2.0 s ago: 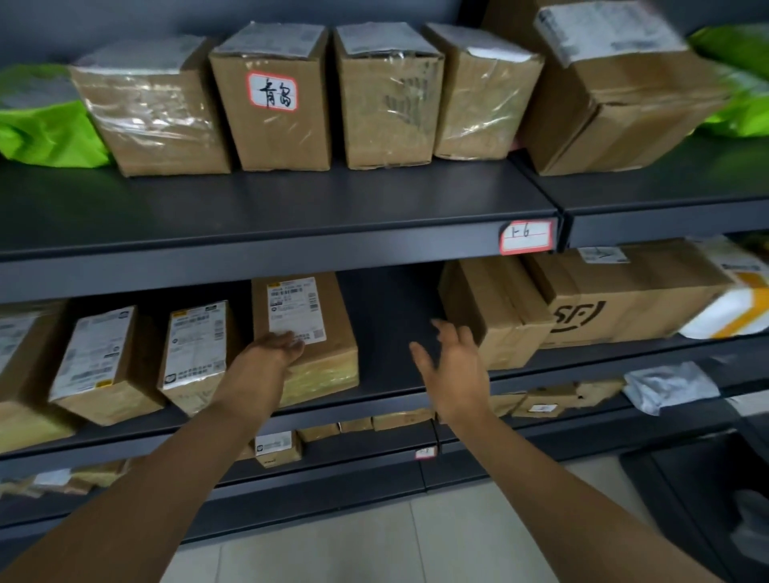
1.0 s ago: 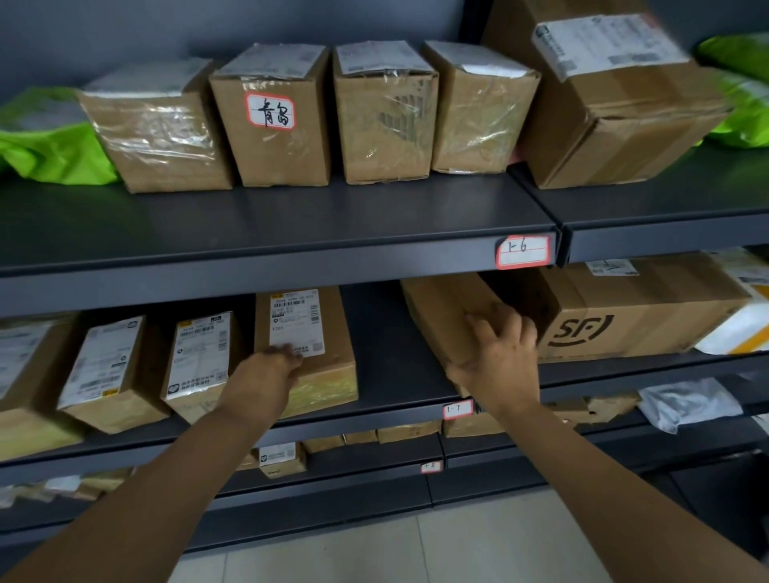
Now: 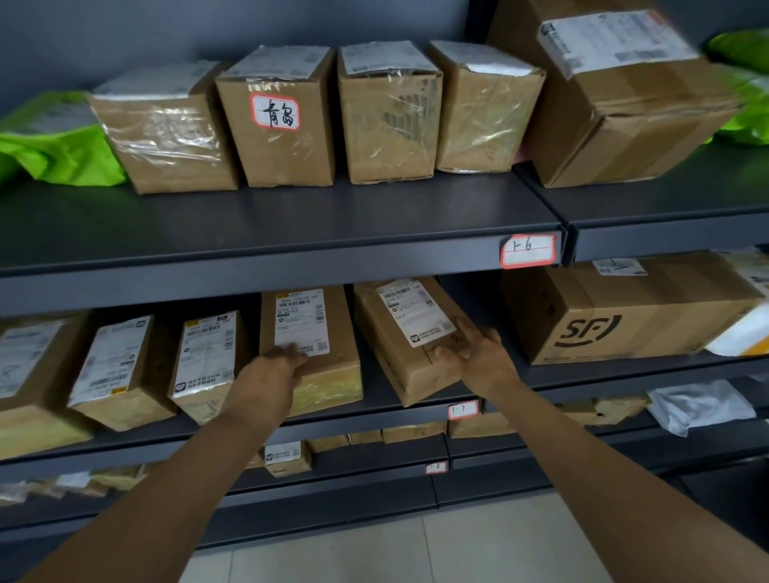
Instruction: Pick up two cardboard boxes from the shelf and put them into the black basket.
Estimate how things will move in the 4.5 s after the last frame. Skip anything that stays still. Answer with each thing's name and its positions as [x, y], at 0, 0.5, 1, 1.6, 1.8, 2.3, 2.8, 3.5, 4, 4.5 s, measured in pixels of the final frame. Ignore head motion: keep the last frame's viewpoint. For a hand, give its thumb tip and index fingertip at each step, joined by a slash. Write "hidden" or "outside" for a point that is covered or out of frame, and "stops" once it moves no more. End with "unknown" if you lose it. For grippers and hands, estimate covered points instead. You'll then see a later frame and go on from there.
plain cardboard box with shipping label: [415, 334] [407, 338] [411, 332] [396, 343] stops
large SF Express carton: [634, 308] [634, 308] [634, 308] [634, 308] [644, 306] [627, 315] [620, 335] [612, 335] [556, 322] [559, 317]
left hand: [294, 370]/[304, 344] [410, 367]/[408, 327] [456, 377]/[452, 332] [584, 348]/[552, 302] [593, 327]/[537, 301] [570, 322]/[543, 336] [591, 416]/[543, 391] [598, 385]/[561, 337] [534, 336]/[510, 302] [563, 364]/[555, 329]
right hand: [437, 345]/[460, 313] [429, 362]/[450, 326] [560, 368]/[583, 338] [720, 331]/[748, 306] [734, 309]/[753, 298] [730, 306]/[731, 312] [742, 378]/[740, 368] [733, 345]/[727, 340] [661, 304]/[662, 306] [696, 313]/[693, 316]

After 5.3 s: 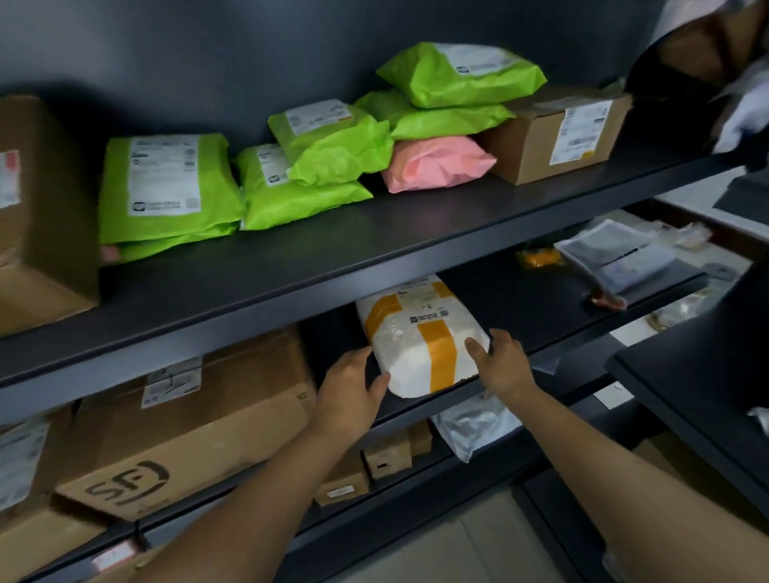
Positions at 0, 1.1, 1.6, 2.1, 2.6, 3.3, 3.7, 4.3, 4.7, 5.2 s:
white foam box with yellow tape: [423, 335] [422, 352] [412, 339] [414, 327] [419, 337] stops
light grey plastic mailer: [475, 423] [475, 423] [475, 423] [475, 423] [475, 423] [466, 408] [465, 410] [471, 418] [465, 427] [465, 427]
left hand: [387, 367]/[372, 337] [405, 359]/[378, 349] [412, 357]/[392, 326] [436, 377]/[436, 356] [457, 437]/[471, 417] [471, 446]/[472, 422] [466, 442]/[470, 419] [439, 452]/[438, 440] [392, 450]/[385, 423] [388, 452]/[381, 425]
right hand: [467, 339]/[492, 331] [464, 343]/[480, 340] [470, 339]/[477, 333] [512, 374]/[521, 355] [542, 444]/[557, 415] [489, 418]/[506, 396] [484, 417]/[499, 389] [467, 421]/[479, 401] [409, 442]/[408, 421] [420, 434]/[434, 406]

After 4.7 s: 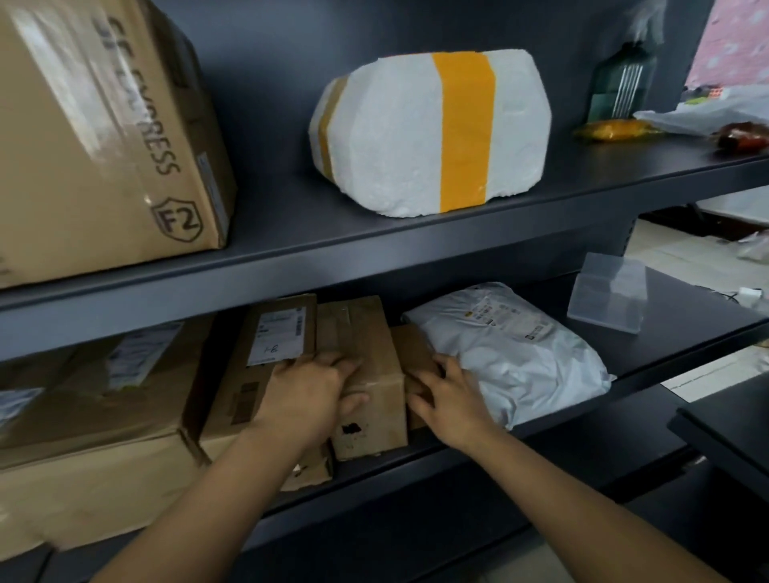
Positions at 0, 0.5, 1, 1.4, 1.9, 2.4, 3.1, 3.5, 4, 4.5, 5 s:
small cardboard box with red-bordered sticker: [413, 361] [422, 347] [461, 343] [464, 342] [376, 386] [233, 351] stops
medium cardboard box with red-bordered sticker: [363, 376] [363, 376] [363, 376] [363, 376] [363, 376] [363, 376] [389, 356] [390, 371] [385, 370] [389, 362] [374, 348]
left hand: [372, 384]/[365, 344] [365, 387]/[358, 347] [365, 387]/[357, 347] [366, 387]/[358, 347] [296, 323]/[319, 330] [179, 341]/[200, 356] [228, 361]/[181, 359] [230, 358]/[193, 361] stops
right hand: [406, 391]/[407, 362] [426, 374]/[453, 323] [459, 415]/[456, 364] [466, 383]/[489, 337] [409, 446]/[419, 347] [331, 380]/[371, 308] [375, 434]/[373, 365] [369, 464]/[373, 378] [374, 408]/[402, 346] [405, 459]/[381, 410] [370, 428]/[394, 355]

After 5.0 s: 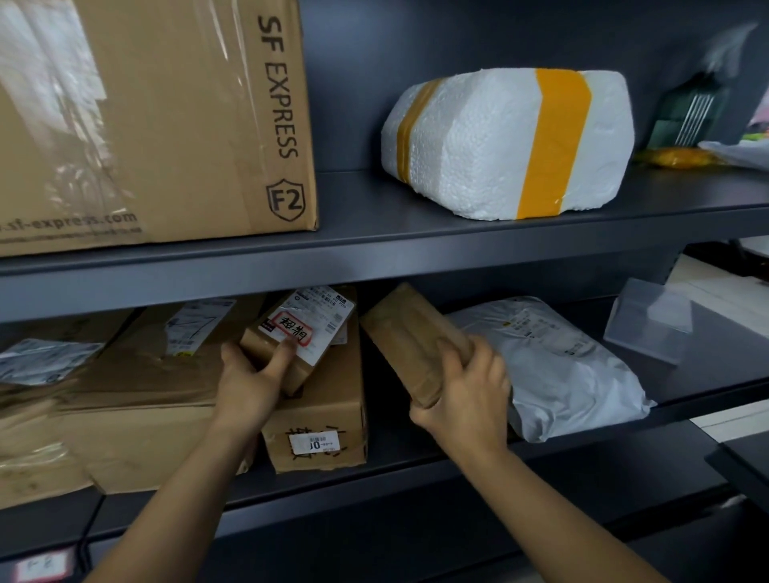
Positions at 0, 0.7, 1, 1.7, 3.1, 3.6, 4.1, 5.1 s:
small cardboard box with red-bordered sticker: [300, 334] [300, 333] [303, 332] [377, 336] hidden hidden hidden hidden
medium cardboard box with red-bordered sticker: [421, 345] [450, 369] [443, 372] [458, 380] hidden hidden hidden hidden
left hand: [292, 335]/[257, 338] [290, 332]/[256, 335] [288, 330]/[262, 330] [366, 325]/[347, 322] unknown
right hand: [411, 421]/[439, 353] [407, 425]/[434, 368] [420, 409]/[452, 352] [437, 446]/[491, 369] unknown

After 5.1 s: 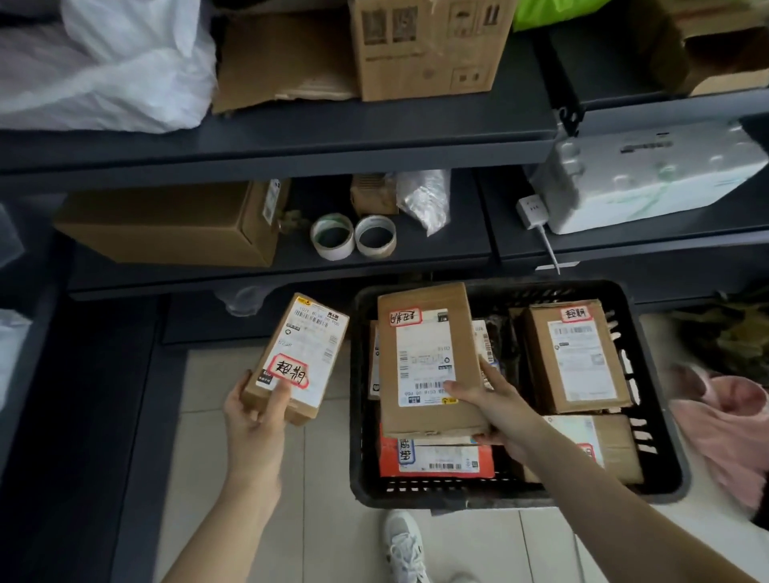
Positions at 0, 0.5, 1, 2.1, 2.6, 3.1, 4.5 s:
small cardboard box with red-bordered sticker: [296, 357] [322, 357] [470, 343] hidden hidden hidden hidden
medium cardboard box with red-bordered sticker: [430, 361] [401, 354] [397, 343] [397, 343] hidden hidden hidden
left hand: [294, 377]/[263, 367] [310, 384]/[290, 364] [461, 382]/[431, 360] [272, 493]/[254, 427] unknown
right hand: [443, 387]/[470, 355] [410, 377]/[428, 350] [471, 369]/[477, 333] [432, 392]/[423, 340] unknown

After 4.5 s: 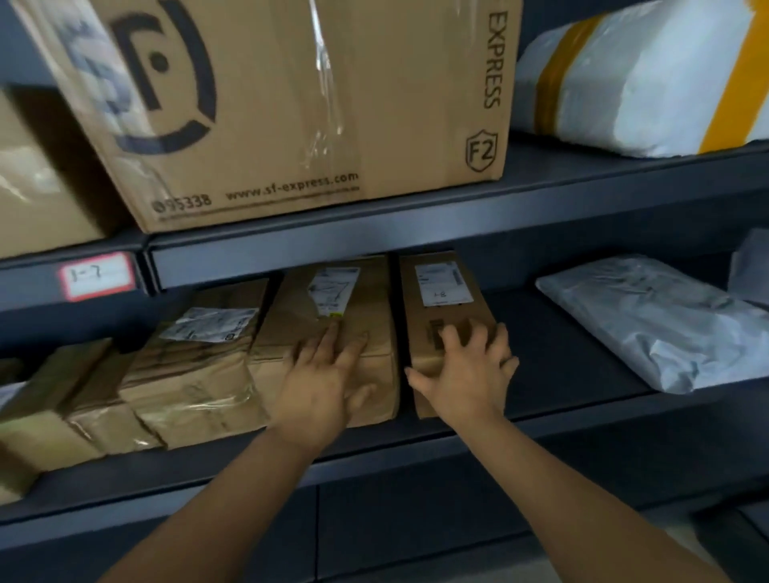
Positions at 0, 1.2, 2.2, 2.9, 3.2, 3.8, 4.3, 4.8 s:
long narrow cardboard box with two labels: [447, 322] [541, 318] [539, 306] stops
wide cardboard box with shipping label: [330, 337] [330, 346] [418, 340] [440, 334] stops
creased cardboard box with crosswise label: [198, 364] [198, 364] [198, 364] [201, 367] [221, 370] [303, 367] [306, 366] [295, 368]
small taped cardboard box: [111, 406] [111, 406] [111, 406] [111, 406] [111, 406] [111, 406] [111, 406] [120, 389]
left hand: [371, 385]/[356, 343] [375, 371]/[350, 317] [370, 380]/[365, 332] [170, 399]/[151, 364] [178, 407]/[174, 376] [243, 414]/[254, 382] [67, 457]/[54, 405] [15, 445]/[31, 388]
right hand: [405, 368]/[443, 333] [517, 368]/[543, 325] [422, 365]/[448, 332] [238, 407]/[238, 348] [235, 392]/[241, 346] [319, 387]/[297, 359] [192, 406]/[214, 361] [48, 446]/[71, 387]

